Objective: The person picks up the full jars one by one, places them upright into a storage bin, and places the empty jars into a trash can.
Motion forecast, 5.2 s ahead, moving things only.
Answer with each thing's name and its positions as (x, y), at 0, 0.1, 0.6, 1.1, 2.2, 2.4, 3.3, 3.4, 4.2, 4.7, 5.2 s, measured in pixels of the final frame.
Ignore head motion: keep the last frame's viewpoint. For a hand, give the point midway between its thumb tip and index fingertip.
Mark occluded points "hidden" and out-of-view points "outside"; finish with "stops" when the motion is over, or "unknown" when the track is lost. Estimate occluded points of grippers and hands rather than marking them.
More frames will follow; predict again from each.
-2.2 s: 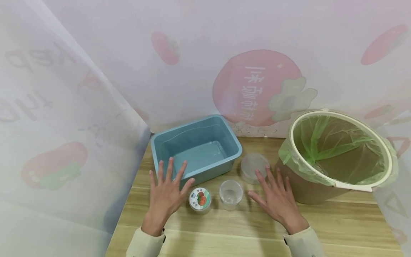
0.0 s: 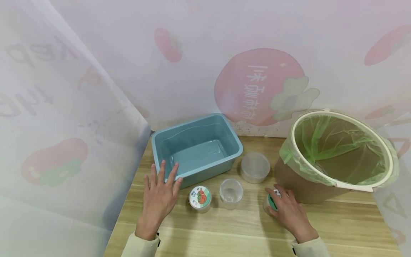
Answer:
jar with green and white label: (274, 200) (274, 200) (274, 197) (274, 193) (263, 175) (259, 171) (241, 158) (239, 156) (226, 145) (221, 141) (216, 141)
right hand: (257, 197) (257, 196) (256, 193) (254, 186) (244, 171) (241, 167) (223, 154) (221, 152) (209, 143) (203, 139) (199, 139)

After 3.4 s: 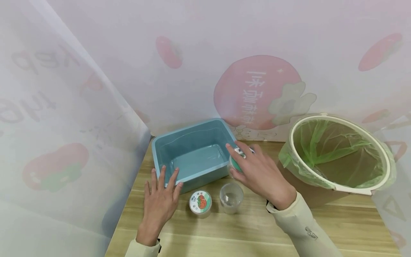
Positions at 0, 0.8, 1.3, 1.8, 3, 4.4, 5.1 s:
jar with green and white label: (238, 160) (226, 148) (220, 145) (215, 145) (210, 149) hidden hidden
right hand: (221, 156) (209, 146) (203, 144) (199, 144) (194, 149) (199, 157) (198, 154)

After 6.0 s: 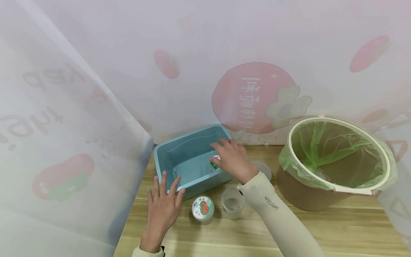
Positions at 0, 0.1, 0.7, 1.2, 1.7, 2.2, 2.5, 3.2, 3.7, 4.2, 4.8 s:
left hand: (175, 182) (175, 182) (181, 182) (193, 184) (203, 192) (211, 204) (213, 211) (212, 211) (209, 209) stops
right hand: (203, 152) (204, 152) (216, 151) (231, 153) (249, 155) (273, 160) (284, 163) (304, 171) (321, 172) (328, 176) (331, 179)

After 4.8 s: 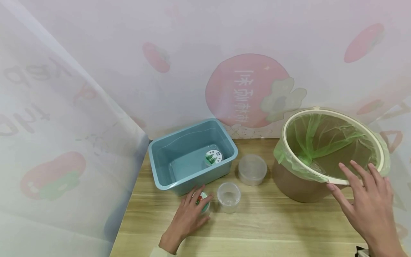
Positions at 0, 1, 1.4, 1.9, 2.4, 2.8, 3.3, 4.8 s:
jar with red fruit label: (200, 203) (199, 204) (199, 203) (204, 197) (218, 185) (236, 177) (258, 167) (322, 141)
left hand: (204, 205) (201, 206) (202, 204) (207, 198) (223, 186) (240, 179) (261, 170) (327, 145)

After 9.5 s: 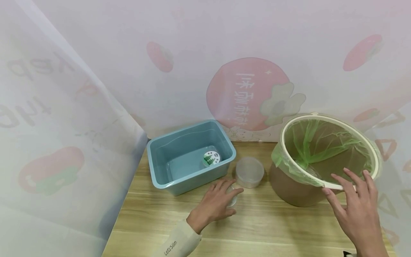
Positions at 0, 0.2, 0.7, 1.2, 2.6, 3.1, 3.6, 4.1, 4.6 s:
small clear plastic jar: (227, 198) (228, 197) (228, 196) (232, 190) (251, 164) (263, 158) (276, 152) (294, 145) (313, 142)
left hand: (232, 198) (230, 198) (231, 197) (235, 191) (254, 163) (264, 156) (277, 151) (293, 145) (311, 140)

